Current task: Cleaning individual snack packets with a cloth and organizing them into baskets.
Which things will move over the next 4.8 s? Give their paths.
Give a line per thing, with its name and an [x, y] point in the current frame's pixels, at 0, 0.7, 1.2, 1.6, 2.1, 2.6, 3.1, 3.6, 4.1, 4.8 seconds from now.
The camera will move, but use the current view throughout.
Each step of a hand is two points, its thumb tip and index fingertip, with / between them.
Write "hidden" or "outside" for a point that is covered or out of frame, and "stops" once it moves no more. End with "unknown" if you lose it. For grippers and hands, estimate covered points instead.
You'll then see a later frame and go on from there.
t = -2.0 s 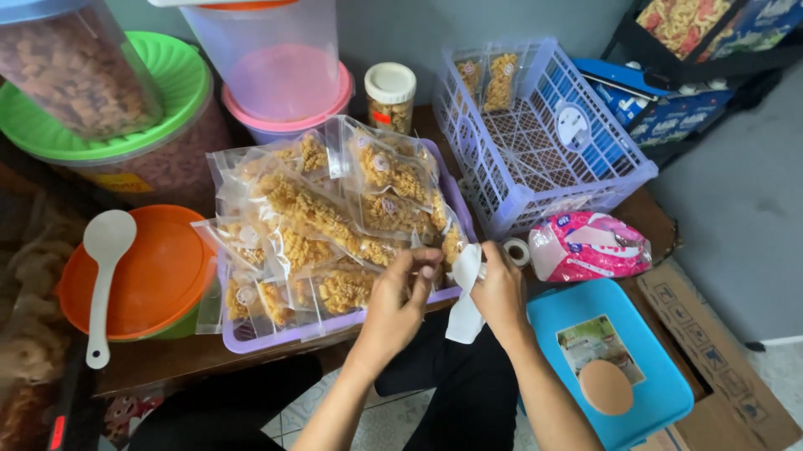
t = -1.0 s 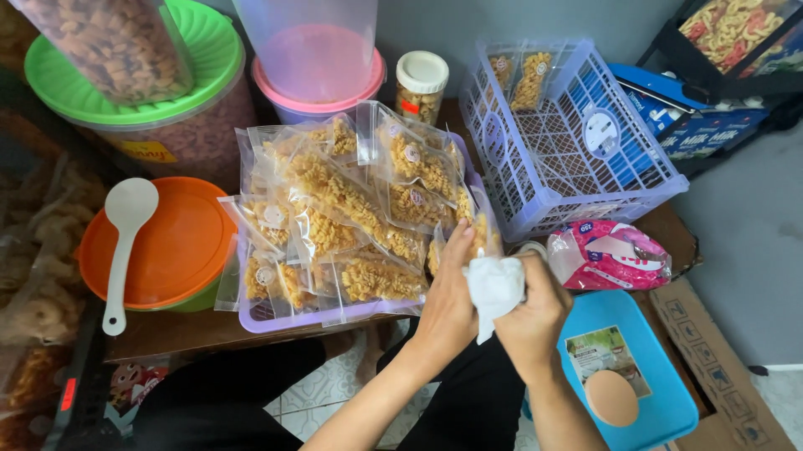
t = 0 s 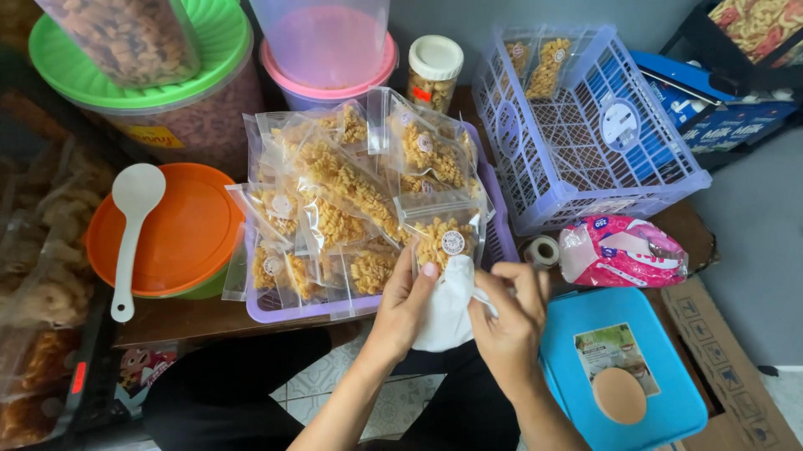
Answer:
white wiping tissue: [449, 304] [436, 278] [459, 230] [470, 254] [447, 292] [465, 296] [473, 330] [489, 337] [447, 316] [442, 307]
clear packet of spiral snacks: [442, 254] [438, 252] [454, 286] [444, 265] [424, 247] [419, 252] [431, 257] [426, 249] [445, 269] [444, 270]
left hand: [432, 265]/[430, 229] [431, 272]/[424, 226] [450, 295]/[447, 247] [427, 276]/[424, 235] [400, 255]/[399, 219] [393, 251]/[392, 215] [394, 258]/[398, 243] [410, 262]/[402, 234] [410, 266]/[449, 252] [403, 268]/[468, 269]
right hand: [486, 287]/[472, 272] [442, 307]/[447, 266] [474, 246]/[472, 206] [464, 287]/[481, 241] [439, 322]/[452, 284] [469, 308]/[467, 291] [491, 314]/[481, 289] [500, 349]/[493, 333] [462, 332]/[457, 312] [452, 334]/[442, 324]

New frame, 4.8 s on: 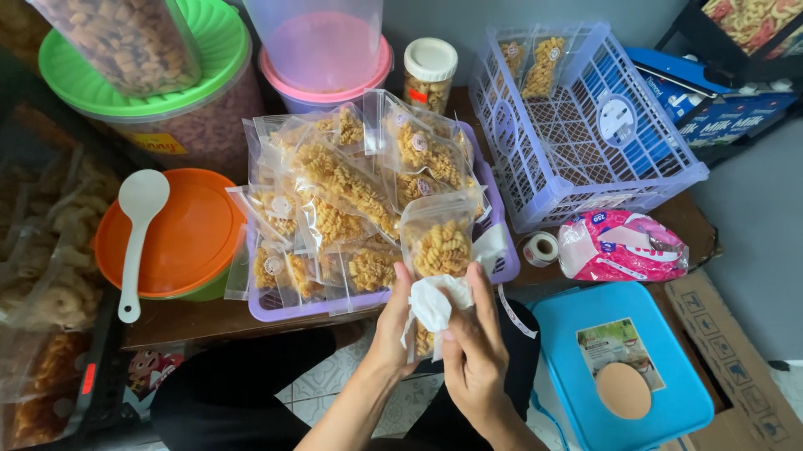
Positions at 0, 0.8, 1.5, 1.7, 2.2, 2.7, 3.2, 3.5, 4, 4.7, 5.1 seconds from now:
white wiping tissue: [438, 301] [451, 254] [491, 276] [492, 273] [481, 260] [449, 313] [452, 254] [464, 247] [549, 280] [671, 207] [678, 112]
clear packet of spiral snacks: [440, 266] [438, 283] [442, 279] [444, 281] [439, 283] [428, 264] [442, 282] [438, 275] [534, 242] [629, 183] [638, 92]
left hand: [399, 264]/[463, 264] [415, 275]/[439, 251] [404, 267]/[421, 261] [407, 270]/[426, 257] [397, 256]/[419, 260] [385, 256]/[423, 252] [425, 274]/[454, 261] [411, 259]/[452, 252] [515, 245]/[515, 212] [636, 215]/[601, 159] [643, 115]/[619, 70]
right hand: [448, 327]/[438, 317] [453, 284]/[441, 249] [501, 287]/[504, 254] [500, 286]/[509, 245] [503, 270]/[488, 260] [438, 352]/[433, 332] [453, 297]/[441, 273] [462, 297]/[463, 265] [540, 295]/[558, 262] [648, 193]/[658, 182] [660, 97]/[665, 85]

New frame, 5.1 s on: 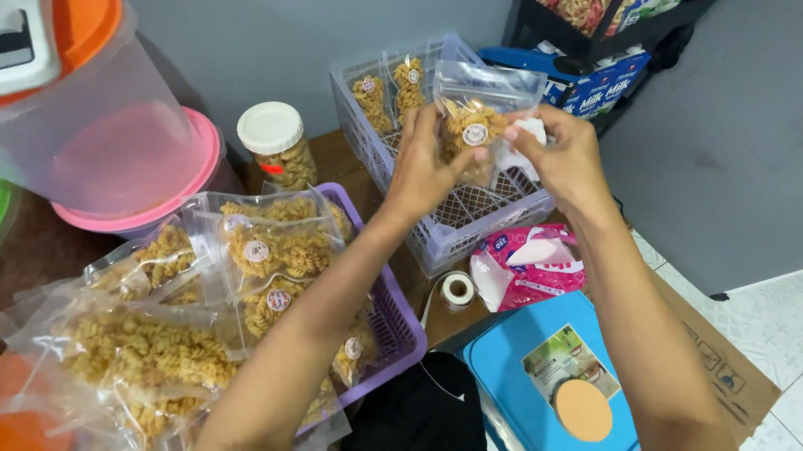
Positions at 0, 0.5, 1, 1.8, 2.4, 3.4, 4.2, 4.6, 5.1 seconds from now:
white wiping tissue: [523, 144] [465, 112] [415, 122] [415, 120] [413, 119] [427, 121] [388, 276] [355, 339] [248, 378]
clear packet of spiral snacks: [479, 129] [433, 108] [388, 114] [387, 117] [385, 116] [376, 116] stops
left hand: [490, 156]/[452, 112] [405, 130]/[395, 105] [377, 117]/[379, 100] [382, 123]/[381, 105] [380, 123]/[379, 108] [378, 142]/[378, 126] [343, 342]/[352, 306] outside/[259, 426] outside/[150, 427]
right hand: [501, 132]/[501, 119] [454, 98]/[450, 93] [403, 107]/[401, 103] [400, 103]/[396, 104] [397, 103]/[390, 103] [430, 102]/[419, 92] [363, 292]/[383, 252] [335, 358]/[349, 332] [230, 404]/[230, 390]

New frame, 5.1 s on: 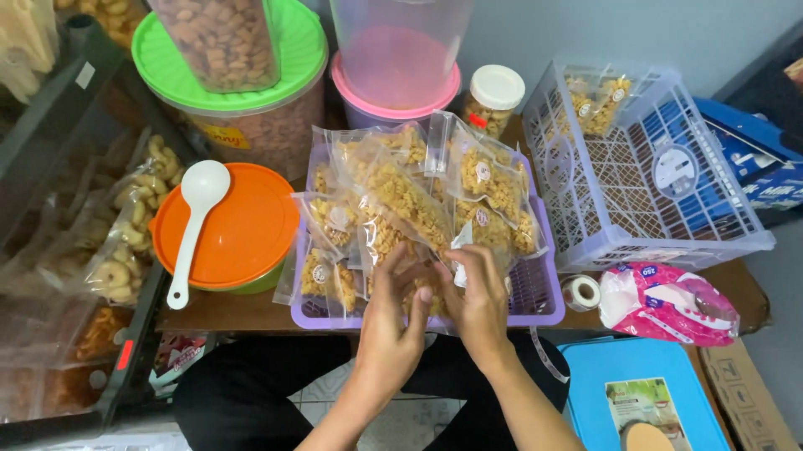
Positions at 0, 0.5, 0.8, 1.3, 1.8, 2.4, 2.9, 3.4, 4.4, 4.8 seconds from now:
white wiping tissue: [462, 253] [459, 327] [480, 312] [472, 271] [452, 298] [440, 308] [448, 268] [452, 284] [495, 334] [449, 344]
clear packet of spiral snacks: [406, 208] [406, 233] [412, 245] [440, 240] [445, 251] [452, 254] [472, 278] [443, 253] [462, 273] [429, 286]
left hand: [428, 290]/[405, 247] [424, 274]/[397, 238] [401, 272]/[395, 236] [408, 282]/[408, 242] [410, 289]/[419, 250] [415, 295]/[421, 257] [436, 312]/[452, 272] [417, 297]/[420, 255] [426, 299]/[427, 254] [387, 306]/[446, 259]
right hand: [437, 266]/[448, 255] [447, 303]/[449, 314] [501, 343]/[468, 311] [454, 325]/[444, 299] [460, 330]/[462, 307] [454, 324]/[446, 294] [458, 274]/[446, 257] [470, 290]/[458, 271] [500, 325]/[489, 308] [462, 351]/[455, 328]

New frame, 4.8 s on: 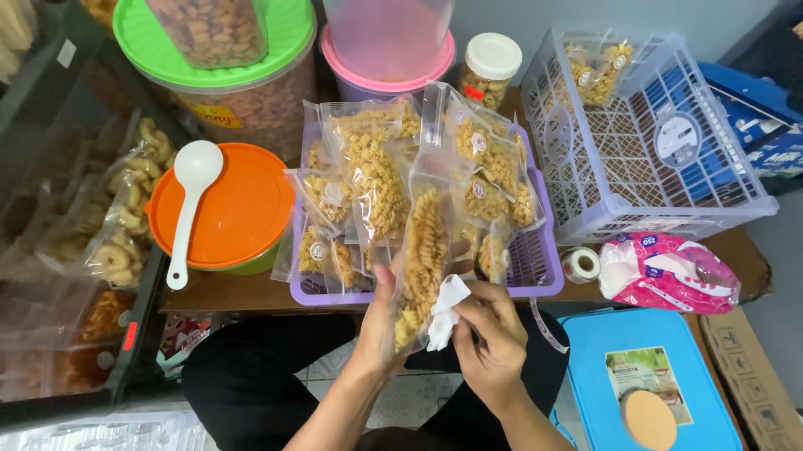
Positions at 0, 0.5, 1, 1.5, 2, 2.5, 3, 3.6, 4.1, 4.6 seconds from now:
white wiping tissue: [445, 311] [442, 309] [454, 254] [465, 261] [503, 315] [566, 375] [561, 373] [565, 373] [577, 372] [588, 379]
clear packet of spiral snacks: [424, 254] [446, 249] [466, 269] [459, 265] [459, 262] [503, 272] [510, 274] [512, 275] [554, 316] [571, 336]
roll of stickers with trailing strip: [581, 264] [581, 264] [581, 264] [581, 264] [581, 264] [581, 264] [587, 263] [590, 263] [592, 259] [599, 260]
left hand: [380, 272]/[441, 228] [410, 265]/[434, 230] [430, 279]/[455, 248] [417, 269]/[444, 236] [449, 291]/[421, 252] [491, 299]/[492, 257] [502, 298]/[504, 258] [505, 300]/[504, 262] [540, 326]/[548, 309] [567, 327]/[567, 344]
right hand: [458, 318]/[451, 296] [449, 312]/[434, 298] [473, 250]/[459, 228] [477, 261]/[469, 237] [523, 312]/[509, 299] [564, 348]/[557, 341] [559, 341]/[548, 323] [561, 339]/[558, 330] [574, 334]/[576, 330] [582, 343]/[587, 336]

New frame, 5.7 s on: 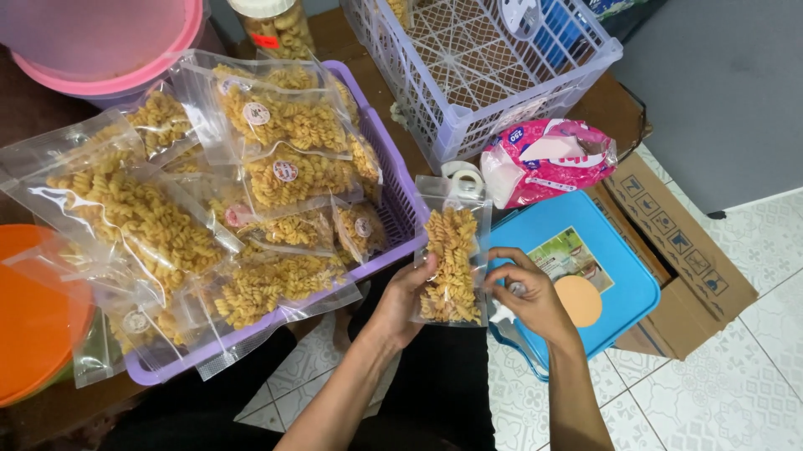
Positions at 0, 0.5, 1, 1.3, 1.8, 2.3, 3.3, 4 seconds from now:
white wiping tissue: [504, 308] [522, 305] [484, 286] [480, 281] [484, 269] [487, 268] [448, 264] [501, 187]
clear packet of spiral snacks: [450, 257] [448, 260] [446, 262] [447, 263] [449, 268] [445, 266] [402, 197] [450, 134]
small round purple sticker: hidden [498, 267] [455, 251] [450, 250] [454, 253] [450, 248] [404, 176] [456, 138]
left hand: [436, 248]/[449, 257] [437, 258]/[450, 257] [431, 267]/[444, 250] [424, 270]/[439, 254] [435, 282]/[450, 253] [430, 278]/[446, 248] [373, 209]/[389, 230] [421, 162]/[442, 129]
right hand: [487, 286]/[483, 285] [504, 268]/[506, 256] [462, 249]/[472, 234] [455, 246]/[462, 235] [455, 234]/[476, 221] [455, 246]/[484, 225] [461, 265]/[449, 268] [485, 143]/[473, 135]

